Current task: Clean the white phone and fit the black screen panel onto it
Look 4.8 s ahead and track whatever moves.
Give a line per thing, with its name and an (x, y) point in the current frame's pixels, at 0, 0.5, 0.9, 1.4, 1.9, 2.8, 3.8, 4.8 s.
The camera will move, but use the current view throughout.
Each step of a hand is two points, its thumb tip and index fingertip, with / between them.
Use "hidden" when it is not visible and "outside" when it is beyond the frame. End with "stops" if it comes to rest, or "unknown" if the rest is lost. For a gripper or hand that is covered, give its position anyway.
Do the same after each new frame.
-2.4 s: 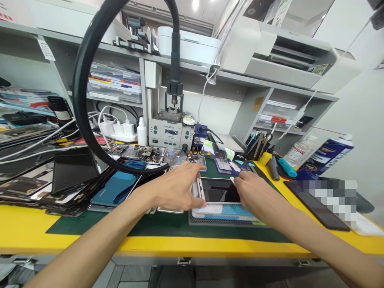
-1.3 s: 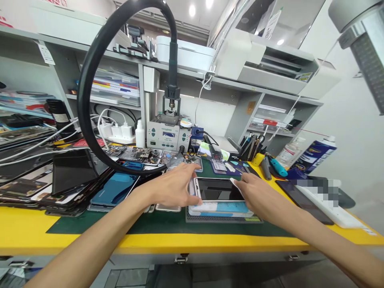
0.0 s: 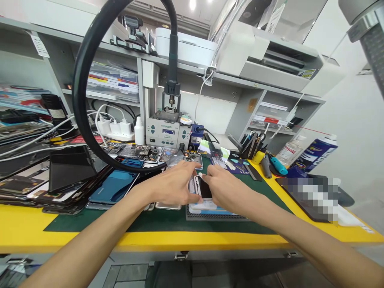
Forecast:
white phone with black screen: (211, 188) (214, 188) (221, 188) (220, 188) (218, 188) (220, 186) (210, 187) (219, 188)
small white cleaning wipe: (201, 175) (214, 180) (234, 178) (235, 181) (235, 187) (199, 191) (197, 177) (232, 178)
right hand: (214, 186)/(208, 186) (230, 192)/(217, 186) (246, 187)/(235, 182) (247, 191)/(236, 188) (251, 200)/(238, 196) (213, 209)/(210, 209) (207, 190)/(203, 189) (247, 187)/(233, 181)

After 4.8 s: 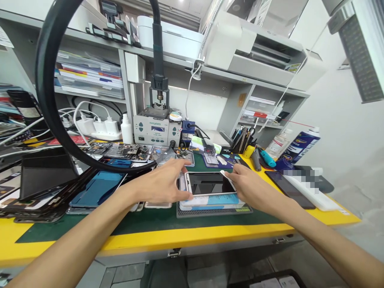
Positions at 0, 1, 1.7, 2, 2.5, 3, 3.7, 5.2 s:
small white cleaning wipe: (223, 173) (228, 185) (215, 186) (198, 187) (189, 190) (194, 182) (199, 173) (224, 176)
right hand: (238, 181)/(224, 176) (241, 190)/(226, 187) (233, 199)/(217, 192) (214, 201)/(206, 200) (206, 201)/(197, 203) (199, 187)/(191, 185) (213, 181)/(203, 179) (235, 179)/(221, 178)

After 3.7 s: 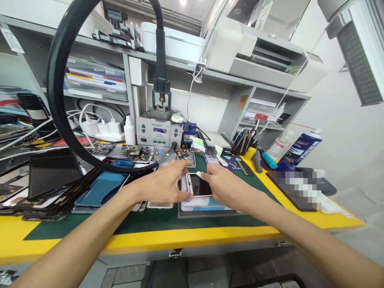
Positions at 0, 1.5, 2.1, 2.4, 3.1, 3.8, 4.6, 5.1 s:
small white cleaning wipe: (200, 174) (226, 177) (230, 189) (222, 189) (192, 192) (201, 182) (208, 172) (223, 173)
right hand: (214, 182)/(204, 181) (236, 180)/(222, 179) (245, 196)/(235, 198) (239, 199)/(224, 195) (209, 204)/(201, 204) (198, 188)/(191, 181) (221, 179)/(212, 179) (233, 178)/(221, 173)

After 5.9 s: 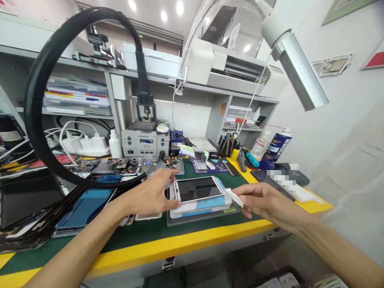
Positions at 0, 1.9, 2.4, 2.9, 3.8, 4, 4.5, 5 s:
small white cleaning wipe: (234, 198) (243, 162) stops
right hand: (236, 199)/(226, 201) (243, 165)/(243, 159) unknown

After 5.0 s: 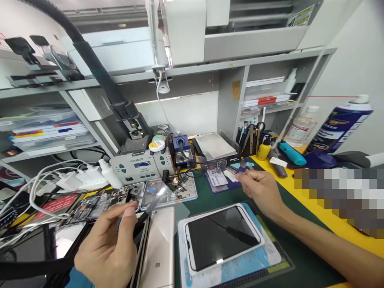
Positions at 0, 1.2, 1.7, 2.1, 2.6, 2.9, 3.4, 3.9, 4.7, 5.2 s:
white phone with black screen: (223, 236) (223, 236) (223, 236) (223, 236) (223, 233) (236, 233) (226, 199) (217, 208) (213, 218) (214, 220)
left hand: (130, 207)/(132, 205) (135, 209)/(138, 205) (143, 212)/(145, 212) (191, 251)/(190, 222) (197, 269)/(201, 212) (199, 253)/(228, 208) (220, 210)/(200, 178) (205, 199)/(194, 220) (181, 194)/(186, 228) (181, 193)/(191, 222)
right hand: (234, 174)/(252, 193) (222, 178)/(223, 177) (223, 181)/(224, 178) (221, 185)/(221, 182) (220, 195)/(220, 196) (257, 238)/(240, 221) (240, 223)/(235, 202) (229, 230)/(225, 210) (227, 256)/(227, 231) (225, 252)/(224, 231)

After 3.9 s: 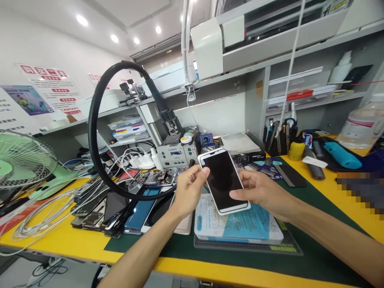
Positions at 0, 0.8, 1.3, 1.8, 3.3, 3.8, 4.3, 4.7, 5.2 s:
white phone with black screen: (223, 180) (218, 185) (219, 187) hidden (203, 180) stops
left hand: (211, 168)/(205, 184) (196, 163)/(199, 187) (196, 162)/(202, 185) unknown
right hand: (229, 195)/(232, 188) (222, 206)/(230, 199) (222, 204)/(228, 199) (222, 212)/(216, 210) (219, 204)/(214, 201) stops

